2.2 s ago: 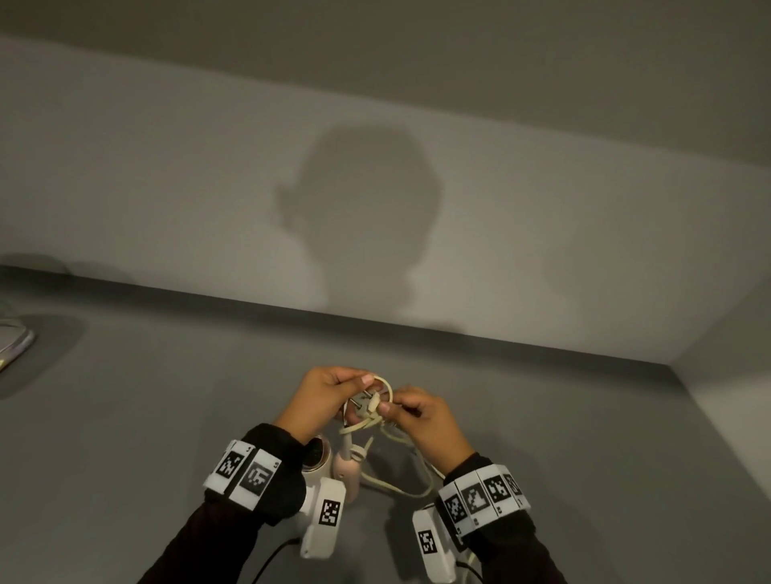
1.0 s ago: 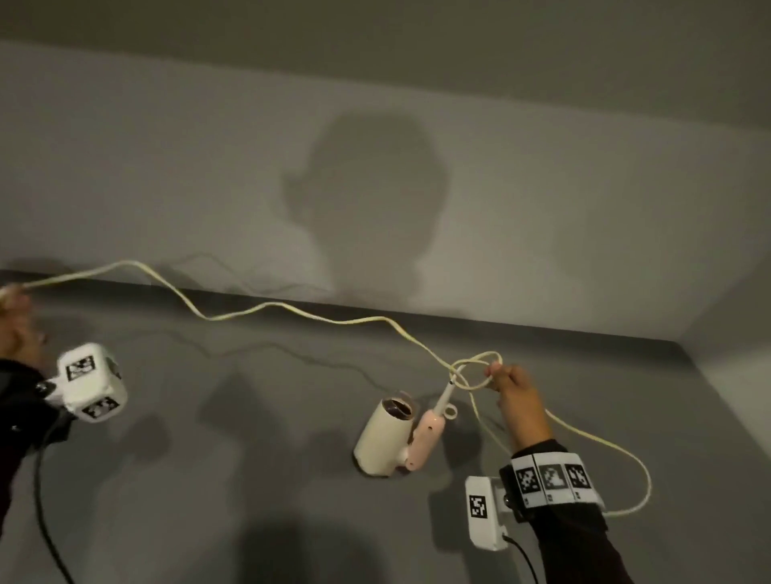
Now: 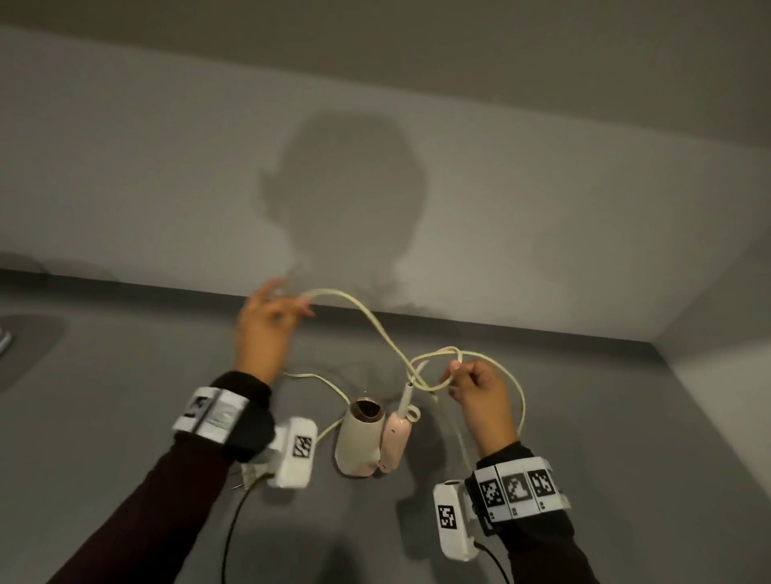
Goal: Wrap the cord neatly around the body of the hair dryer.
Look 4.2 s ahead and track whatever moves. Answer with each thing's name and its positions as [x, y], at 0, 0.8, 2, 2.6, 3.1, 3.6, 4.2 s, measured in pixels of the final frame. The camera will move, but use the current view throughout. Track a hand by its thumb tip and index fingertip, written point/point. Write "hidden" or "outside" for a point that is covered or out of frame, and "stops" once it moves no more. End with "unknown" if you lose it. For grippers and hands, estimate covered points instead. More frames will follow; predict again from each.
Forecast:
pink and white hair dryer with cord: [372, 438] [373, 444] [433, 424] [398, 448] [406, 448] [362, 428] [361, 469]
left hand: [306, 302]/[315, 308] [389, 386]/[396, 385] [442, 393]/[431, 368] [441, 325]/[436, 362] [427, 288]/[432, 314] [402, 287]/[418, 314] [367, 341]/[391, 340]
right hand: [452, 363]/[445, 377] [444, 354]/[434, 367] [466, 320]/[457, 329] [470, 344]/[474, 338] [470, 298]/[468, 316] [555, 292]/[553, 264] [453, 415]/[447, 396]

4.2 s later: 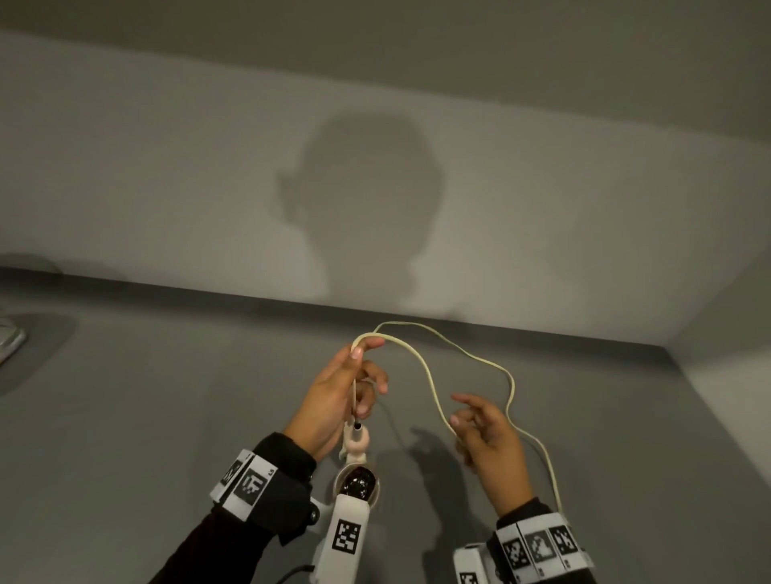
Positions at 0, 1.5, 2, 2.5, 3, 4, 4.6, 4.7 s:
pink and white hair dryer with cord: [357, 472] [363, 468] [367, 440] [353, 445] [366, 470] [344, 445] [363, 470] [363, 476]
left hand: [364, 343]/[389, 342] [389, 343]/[427, 360] [366, 325]/[389, 335] [360, 328]/[377, 320] [398, 355]/[428, 363] [331, 325]/[355, 316] [396, 361]/[416, 353] [403, 365]/[428, 368]
right hand: [452, 419]/[446, 399] [431, 325]/[425, 318] [383, 429]/[367, 405] [430, 466]/[394, 442] [427, 367]/[418, 366] [410, 462]/[396, 455] [442, 384]/[469, 389] [444, 367]/[457, 369]

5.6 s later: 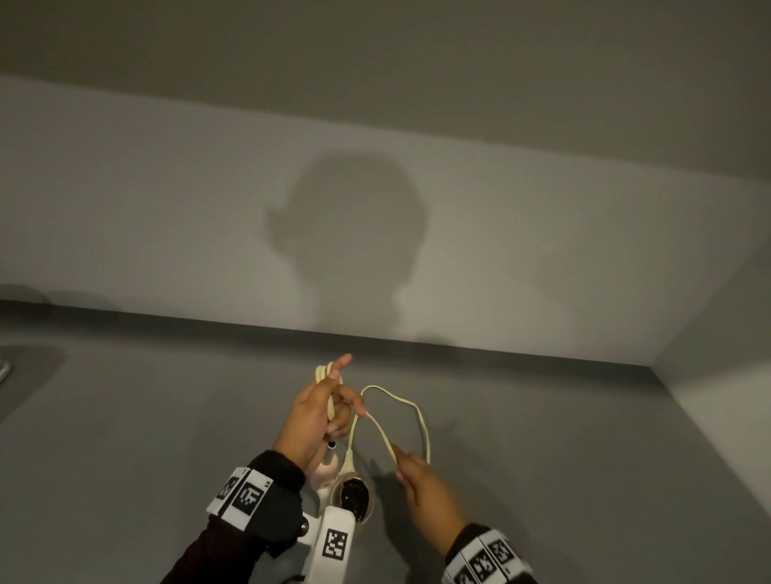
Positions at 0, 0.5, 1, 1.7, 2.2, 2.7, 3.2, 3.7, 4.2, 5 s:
pink and white hair dryer with cord: [342, 488] [351, 485] [348, 504] [348, 487] [348, 478] [366, 504] [355, 519] [350, 484] [349, 473] [353, 517]
left hand: [337, 372]/[353, 353] [365, 369]/[371, 345] [386, 390]/[403, 386] [342, 364]/[368, 353] [342, 357]/[347, 337] [398, 394]/[419, 404] [395, 404]/[426, 401] [343, 355]/[367, 347] [337, 352]/[348, 340] [399, 421]/[422, 421]
right hand: [392, 469]/[373, 452] [392, 480]/[375, 471] [442, 342]/[434, 332] [360, 466]/[343, 465] [410, 480]/[390, 475] [399, 408]/[418, 400] [416, 378]/[409, 361] [396, 454]/[380, 441] [409, 483]/[378, 464] [462, 364]/[448, 349]

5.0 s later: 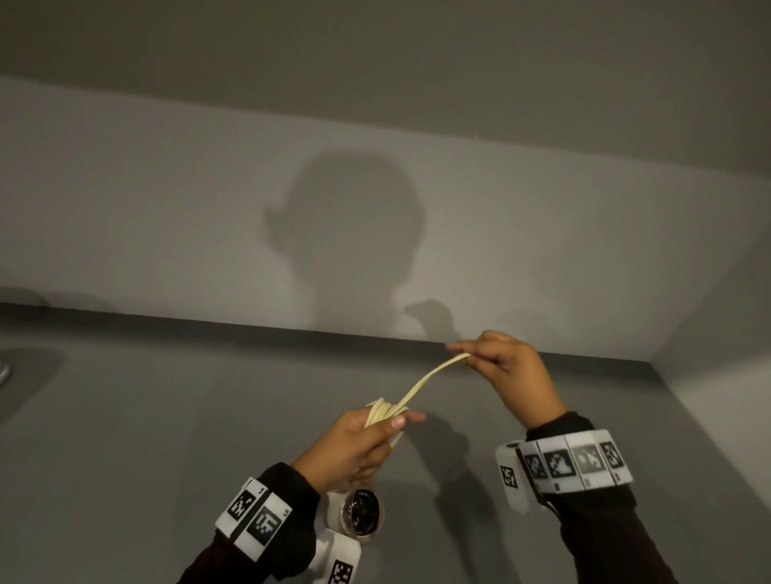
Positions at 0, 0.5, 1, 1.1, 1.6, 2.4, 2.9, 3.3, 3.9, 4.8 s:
pink and white hair dryer with cord: [354, 511] [353, 486] [358, 480] stops
left hand: [399, 415]/[422, 415] [360, 369]/[360, 399] [375, 360]/[365, 397] [376, 360]/[371, 397] [361, 363]/[367, 375] [374, 361]/[381, 371] [371, 361]/[378, 366] [381, 364]/[388, 362] [371, 363]/[386, 371] [378, 369]/[388, 381]
right hand: [461, 358]/[446, 343] [397, 417]/[377, 411] [379, 396]/[356, 417] [386, 389]/[365, 409] [379, 434]/[383, 406] [409, 399]/[407, 394] [385, 399]/[395, 400] [384, 396]/[390, 394] [386, 406]/[379, 403] [471, 388]/[465, 402]

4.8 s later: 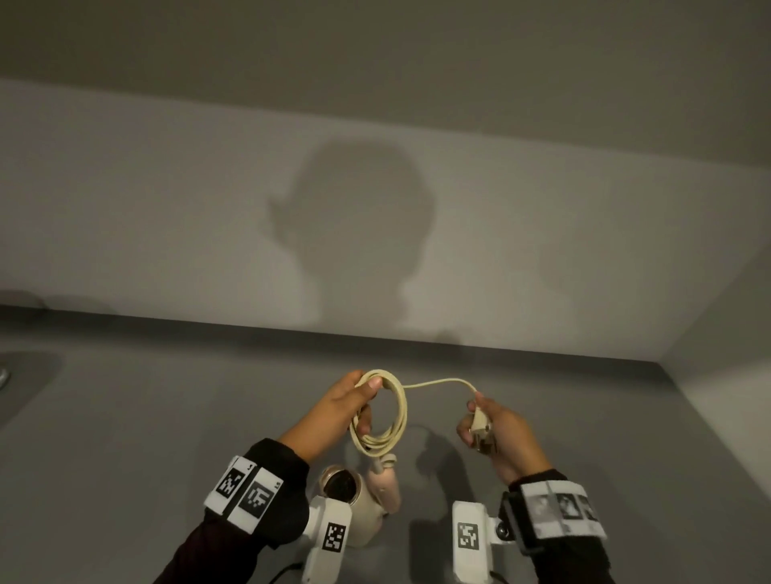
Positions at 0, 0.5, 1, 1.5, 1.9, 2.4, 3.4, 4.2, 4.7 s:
left hand: [378, 377]/[388, 389] [377, 368]/[389, 376] [382, 374]/[395, 376] [377, 377]/[395, 380] [368, 373]/[386, 380] [352, 368]/[361, 372] [366, 369]/[368, 384] [380, 390]/[373, 369] [376, 403]/[378, 376]
right hand: [475, 395]/[469, 410] [412, 401]/[419, 386] [386, 405]/[385, 391] [384, 412]/[380, 404] [389, 459]/[385, 426] [415, 447]/[419, 450] [378, 437]/[387, 402] [400, 409]/[402, 398] [374, 406]/[363, 427]

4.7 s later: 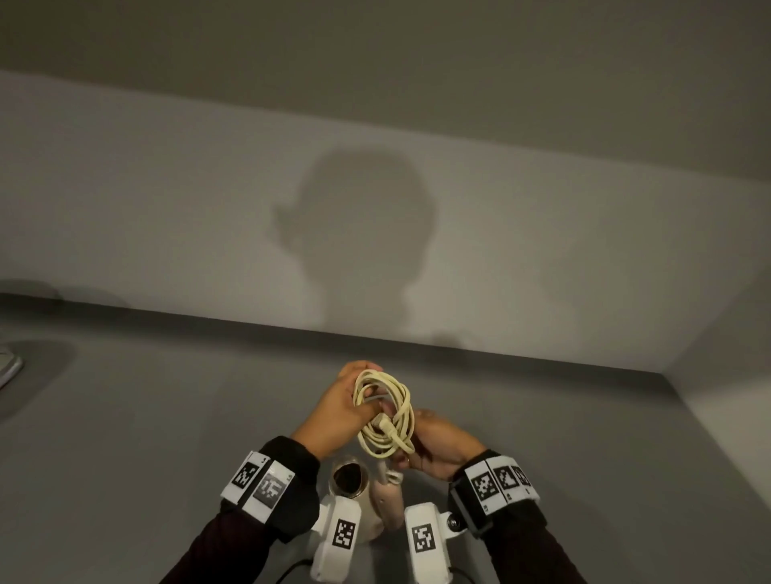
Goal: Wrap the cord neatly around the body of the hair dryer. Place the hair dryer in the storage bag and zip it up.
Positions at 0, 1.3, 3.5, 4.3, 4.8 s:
pink and white hair dryer with cord: [364, 492] [366, 507] hidden [466, 486] [466, 486]
holographic silver storage bag: [7, 366] [7, 366] hidden hidden [226, 427]
left hand: [385, 401]/[388, 374] [313, 373]/[333, 382] unknown
right hand: [384, 404]/[372, 424] [360, 427]/[363, 422] unknown

